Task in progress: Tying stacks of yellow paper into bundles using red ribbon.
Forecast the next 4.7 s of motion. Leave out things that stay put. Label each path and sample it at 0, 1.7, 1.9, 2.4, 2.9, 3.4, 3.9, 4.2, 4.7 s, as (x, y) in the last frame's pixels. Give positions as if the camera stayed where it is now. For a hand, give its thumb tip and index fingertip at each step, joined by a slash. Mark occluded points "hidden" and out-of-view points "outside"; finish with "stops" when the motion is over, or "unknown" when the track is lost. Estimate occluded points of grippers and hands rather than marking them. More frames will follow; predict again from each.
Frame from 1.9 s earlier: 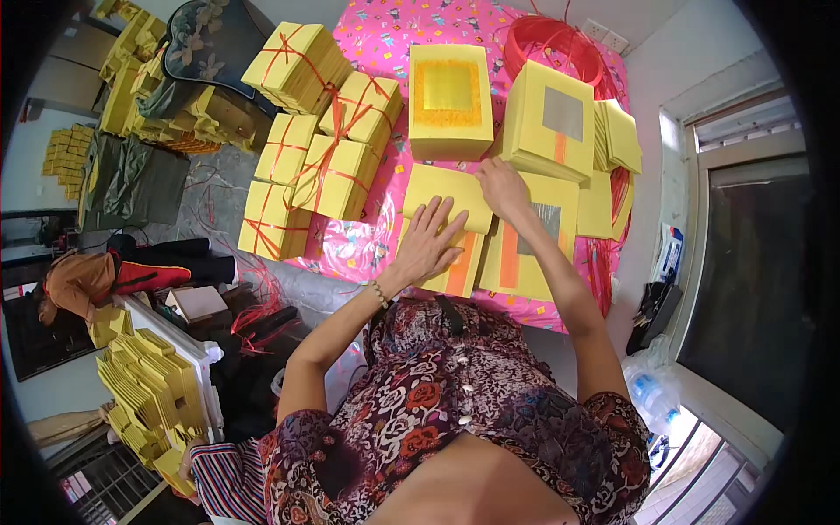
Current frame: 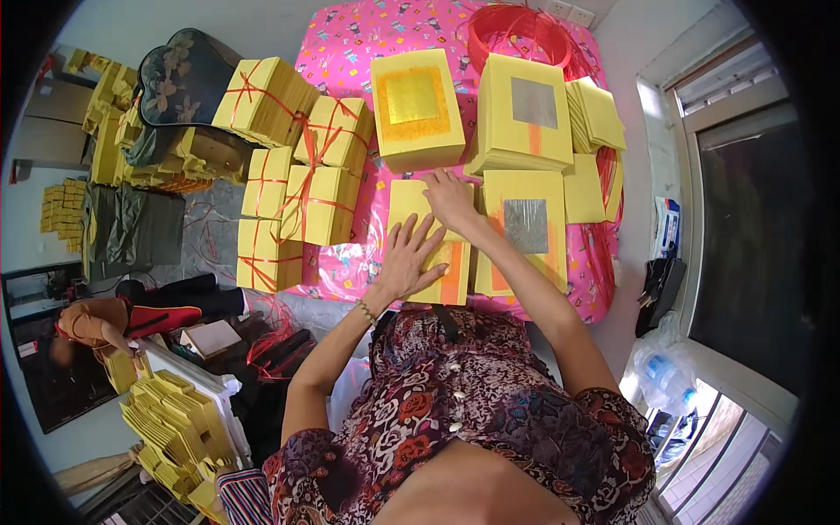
yellow joss paper with gold foil: (428, 207) (434, 210) (433, 210) (427, 208) (387, 230) (349, 277) (354, 267) (349, 270) (345, 272)
yellow joss paper with gold foil: hidden hidden hidden hidden (363, 302) (363, 302) (363, 302) (363, 302) (388, 280)
right hand: (425, 195)/(426, 179) (434, 291)/(437, 232) (434, 282)/(436, 231) (446, 241)/(444, 222) (443, 250)/(440, 225) (448, 276)/(441, 256) (446, 295)/(441, 266) (449, 304)/(445, 276) (450, 295)/(455, 287)

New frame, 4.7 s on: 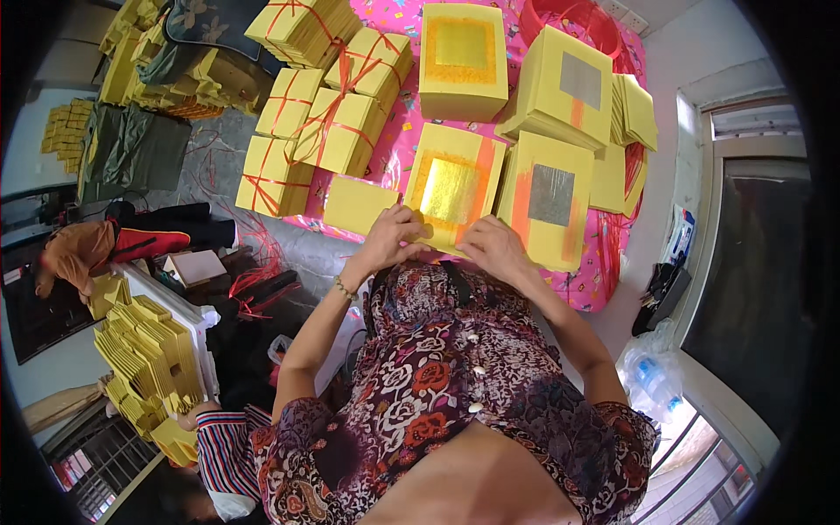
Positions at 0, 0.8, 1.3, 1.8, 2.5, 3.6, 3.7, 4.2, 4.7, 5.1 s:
yellow joss paper with gold foil: (453, 188) (458, 188) (471, 172) (469, 147) (472, 135) (479, 135) (477, 136) (487, 124) stops
left hand: (424, 248)/(424, 232) (428, 239)/(423, 237) (425, 230)/(424, 205) (464, 216)/(468, 177) (466, 211)/(470, 171) (459, 225)/(458, 182) (458, 226)/(457, 183) (457, 231)/(456, 186) (454, 232)/(445, 182) unknown
right hand: (462, 249)/(468, 243) (463, 239)/(467, 240) (470, 221)/(475, 222) (487, 139)/(494, 142) (458, 137)/(457, 131) (456, 140)/(454, 130) (456, 141)/(455, 130) (466, 195)/(465, 162) (460, 231)/(465, 186) (477, 211)/(487, 177)

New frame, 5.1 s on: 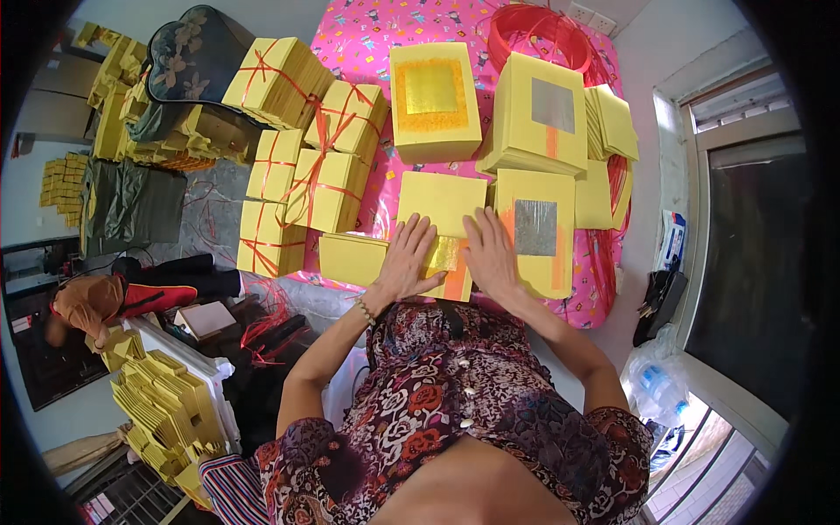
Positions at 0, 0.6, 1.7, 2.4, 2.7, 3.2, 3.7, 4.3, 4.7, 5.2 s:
yellow joss paper with gold foil: (441, 205) (441, 205) (440, 204) (441, 203) (438, 202) (397, 228) (355, 262) (360, 255) stops
right hand: (465, 250)/(470, 217) (474, 229)/(480, 207) (440, 284)/(450, 232) (447, 268)/(451, 229) (458, 240)/(457, 217) (438, 265)/(434, 247) (459, 265)/(455, 252) (460, 264)/(454, 252) (459, 264)/(454, 251) (459, 278)/(455, 262)

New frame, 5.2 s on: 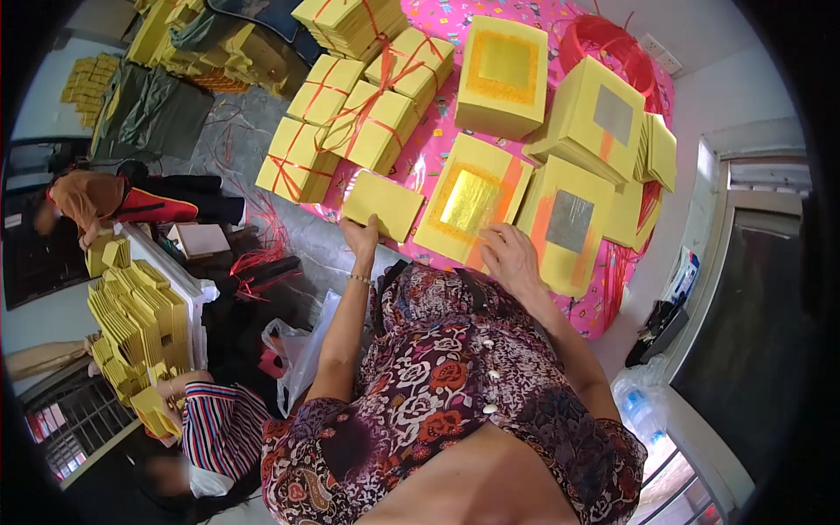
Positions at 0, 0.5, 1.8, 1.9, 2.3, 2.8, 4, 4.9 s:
yellow joss paper with gold foil: (474, 201) (474, 201) (481, 199) (482, 199) (483, 190) (486, 170) (483, 172) (492, 169)
left hand: (373, 214)/(352, 210) (416, 227)/(409, 206) (453, 249)/(447, 244) (453, 249)/(451, 242) (472, 242)/(490, 217) (491, 220)/(502, 186) unknown
right hand: (485, 250)/(485, 234) (474, 270)/(480, 249) (471, 261)/(479, 252) (471, 259)/(479, 253) (505, 192)/(509, 190) (505, 153)/(509, 144) (488, 157)/(488, 146) (491, 233)/(496, 200)

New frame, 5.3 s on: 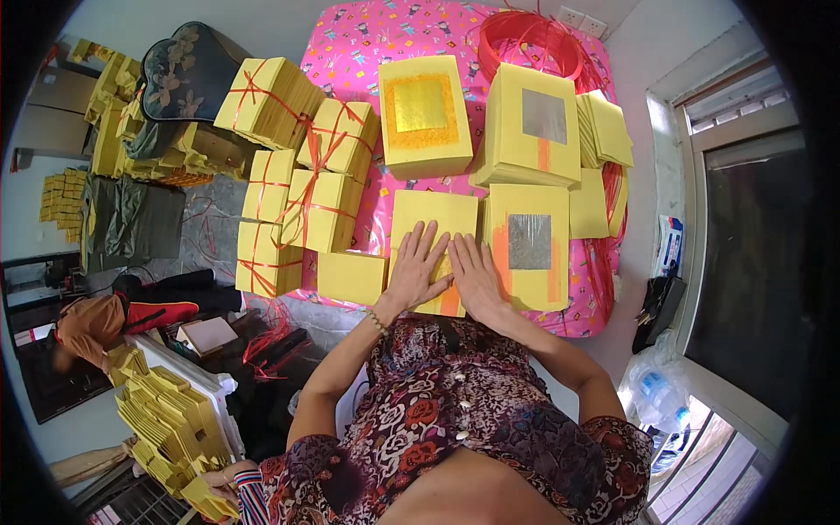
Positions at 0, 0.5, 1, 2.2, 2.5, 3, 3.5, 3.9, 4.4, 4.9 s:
yellow joss paper with gold foil: (434, 220) (435, 221) (434, 222) (435, 221) (433, 218) (391, 244) (351, 275) (356, 272) (357, 272) (349, 278)
right hand: (460, 276)/(453, 242) (451, 292)/(450, 247) (441, 297)/(449, 248) (455, 264)/(453, 233) (458, 254)/(455, 236) (448, 267)/(441, 251) (463, 272)/(457, 261) (464, 271)/(458, 261) (462, 295)/(463, 284) (457, 312)/(458, 293)

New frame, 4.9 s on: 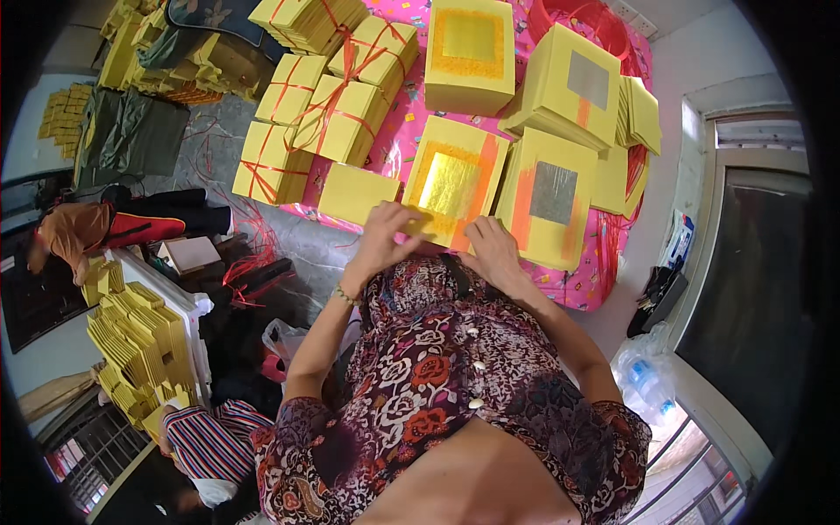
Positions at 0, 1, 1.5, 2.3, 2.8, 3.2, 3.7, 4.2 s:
yellow joss paper with gold foil: (454, 182) (454, 181) (454, 178) (453, 155) stops
left hand: (419, 232)/(415, 213) (436, 238)/(434, 234) (440, 233)/(444, 208) (469, 209)/(469, 162) (469, 210)/(469, 165) (470, 209)/(468, 166) (466, 215)/(462, 174) (467, 216)/(462, 173)
right hand: (463, 254)/(469, 233) (466, 241)/(474, 239) (466, 229)/(473, 225) (474, 138)/(476, 127) (465, 137)/(463, 124) stops

